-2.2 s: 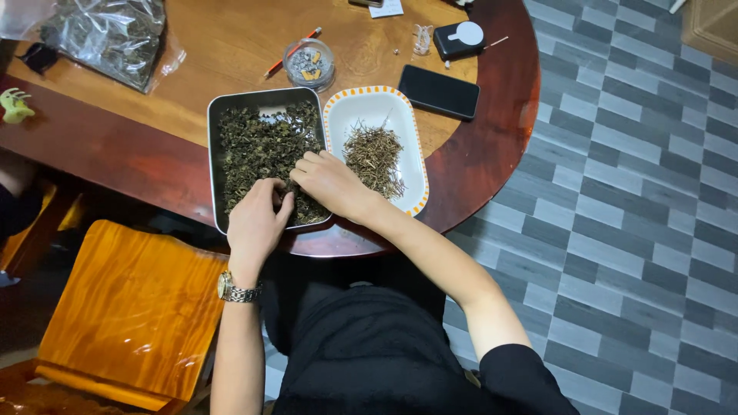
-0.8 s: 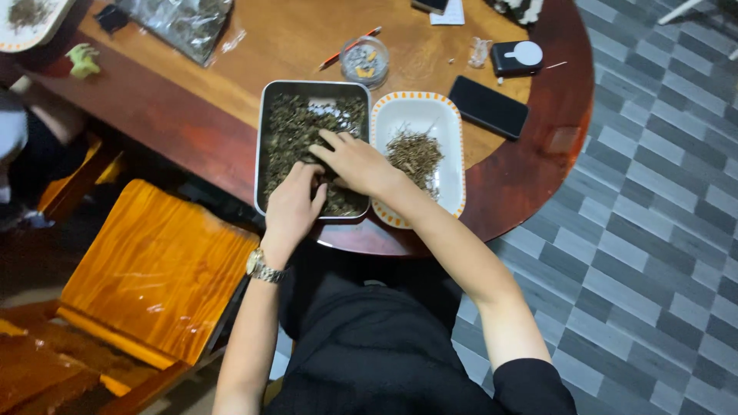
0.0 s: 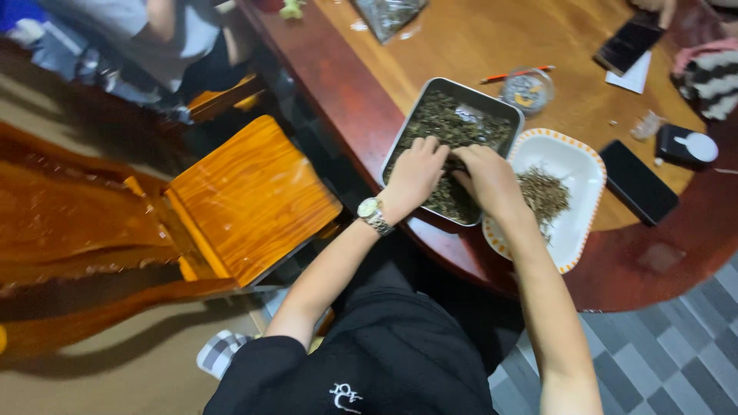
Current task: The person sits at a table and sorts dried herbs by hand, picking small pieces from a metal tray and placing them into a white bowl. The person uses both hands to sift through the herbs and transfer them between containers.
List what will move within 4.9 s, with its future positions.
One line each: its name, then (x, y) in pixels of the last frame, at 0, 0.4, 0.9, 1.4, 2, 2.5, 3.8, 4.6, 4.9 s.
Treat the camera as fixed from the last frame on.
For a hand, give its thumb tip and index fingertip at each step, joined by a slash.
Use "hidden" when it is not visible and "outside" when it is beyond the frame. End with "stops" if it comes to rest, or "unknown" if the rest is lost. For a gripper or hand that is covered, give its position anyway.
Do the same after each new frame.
left hand: (439, 175)/(443, 156) (440, 167)/(443, 156) (442, 169)/(445, 154) (447, 170)/(439, 167) (453, 191)/(458, 170) (454, 194)/(459, 173) (461, 224)/(447, 195) (447, 224)/(441, 206) (421, 181)/(422, 178)
right hand: (456, 177)/(453, 155) (457, 174)/(455, 158) (462, 178)/(466, 163) (468, 182)/(476, 175) (474, 155)/(482, 143) (443, 120)/(445, 119) (411, 163)/(417, 151) (443, 170)/(447, 161) (463, 188)/(462, 168)

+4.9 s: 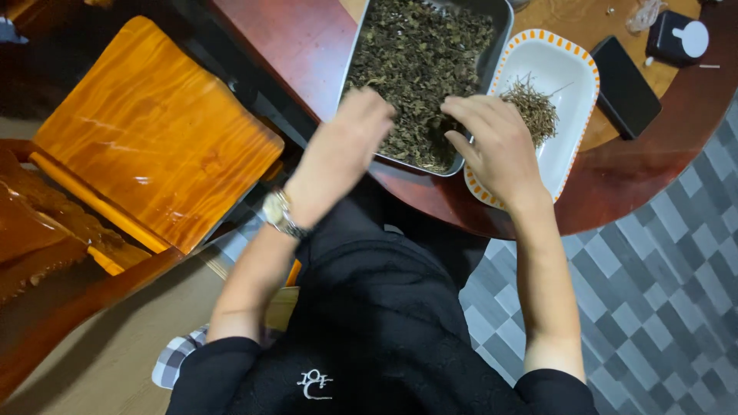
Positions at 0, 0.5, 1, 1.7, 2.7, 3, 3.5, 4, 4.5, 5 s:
pile of dried green herb leaves: (415, 78) (421, 82) (420, 85) (436, 91) (434, 92) (417, 82) (422, 75) stops
left hand: (390, 128)/(390, 121) (406, 117)/(406, 86) (403, 139)/(417, 114) (424, 77)/(424, 72) (401, 76)/(420, 64) (380, 135)/(382, 98) (413, 85)/(409, 77) (416, 128)/(447, 72) (407, 86)/(436, 58) (394, 102)/(425, 94)
right hand: (444, 131)/(443, 104) (496, 151)/(499, 157) (518, 161)/(516, 169) (509, 162)/(511, 169) (502, 163)/(507, 169) (498, 163)/(501, 169) (500, 166)/(501, 166) (503, 168)/(503, 168) (504, 167)/(505, 167) (496, 157)/(500, 147)

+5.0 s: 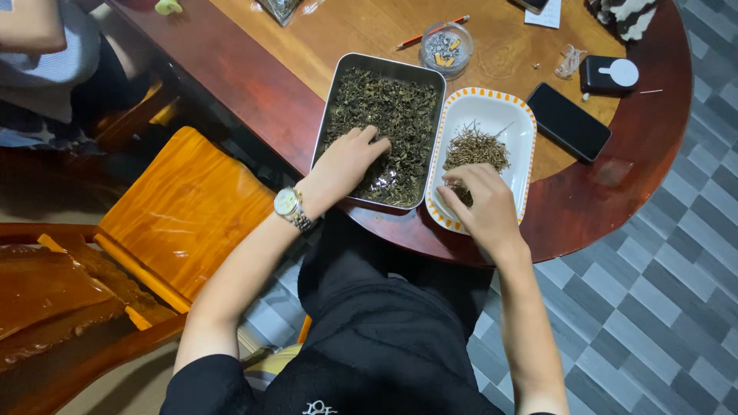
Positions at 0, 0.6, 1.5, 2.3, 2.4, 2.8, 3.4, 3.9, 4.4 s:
pile of dried green herb leaves: (379, 134) (372, 133) (369, 136) (366, 148) stops
left hand: (361, 157)/(384, 148) (370, 173)/(376, 165) (377, 174)/(372, 165) (382, 178)/(375, 165) (381, 178)/(375, 165) (380, 180)/(374, 166) (380, 181)/(375, 165) (381, 181)/(374, 164) (379, 171)/(374, 152)
right hand: (440, 186)/(444, 178) (395, 141)/(401, 98) (361, 119)/(360, 82) (387, 103)/(388, 106) (383, 105)/(387, 104) (339, 119)/(343, 92) (396, 108)/(407, 87) (373, 101)/(368, 114) (387, 137)/(379, 120)

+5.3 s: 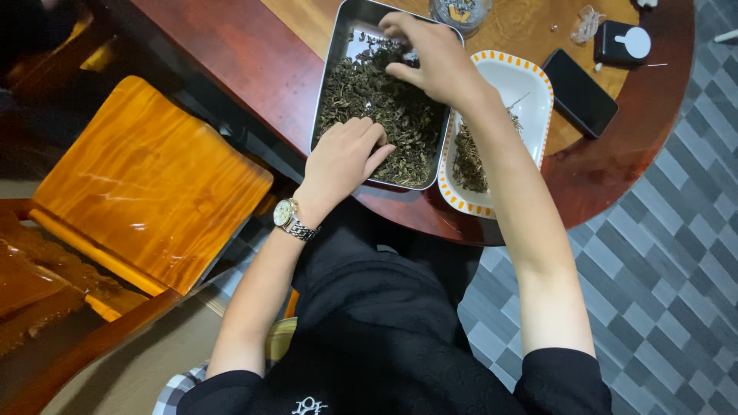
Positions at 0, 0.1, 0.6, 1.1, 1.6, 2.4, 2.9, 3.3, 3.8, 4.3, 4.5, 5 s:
left hand: (393, 150)/(377, 145) (394, 149)/(377, 146) (394, 151)/(375, 150) (395, 150)/(377, 148) (394, 149)/(378, 147) (391, 93)/(404, 79) (411, 124)/(415, 81) (410, 115)/(420, 91) (434, 145)/(437, 104) (418, 96)/(428, 91) (414, 79)/(440, 64) (382, 151)/(375, 99)
right hand: (388, 71)/(385, 27) (397, 67)/(394, 26) (360, 79)/(361, 61) (393, 59)/(400, 58) (401, 99)/(394, 72) (451, 157)/(457, 137) (478, 162)/(479, 144) (482, 169)/(485, 153) (491, 170)/(492, 154) (474, 170)/(476, 157) (481, 171)/(479, 160) (418, 168)/(422, 128)

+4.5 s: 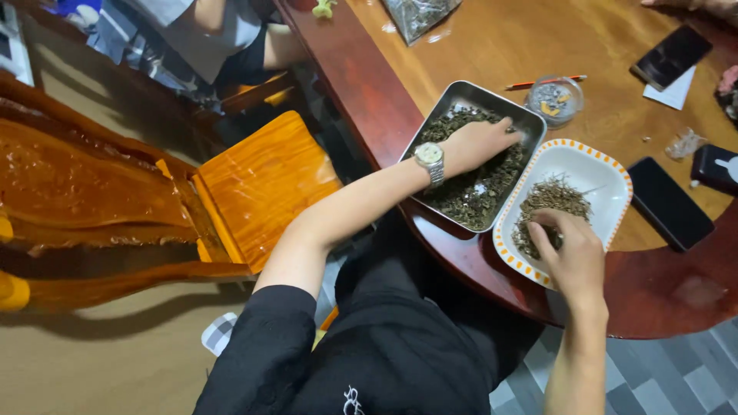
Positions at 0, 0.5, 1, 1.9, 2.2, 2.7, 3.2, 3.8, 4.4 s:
pile of dried green herb leaves: (470, 164) (469, 159) (466, 154) (468, 161) (467, 158) (466, 159) (463, 158) (472, 145) (482, 149)
left hand: (495, 144)/(519, 137) (452, 199)/(458, 154) (447, 199)/(451, 155) (481, 127)/(489, 119) (438, 173)/(436, 154) (435, 182)/(430, 167) (435, 178)/(432, 164) (465, 183)/(462, 178) (477, 194)/(467, 193)
right hand: (533, 226)/(535, 217) (475, 208)/(487, 174) (458, 198)/(462, 161) (468, 210)/(478, 179) (475, 190)/(483, 176) (461, 175)/(470, 176) (466, 182)/(471, 181) (469, 185)/(474, 187) (479, 197)/(484, 199)

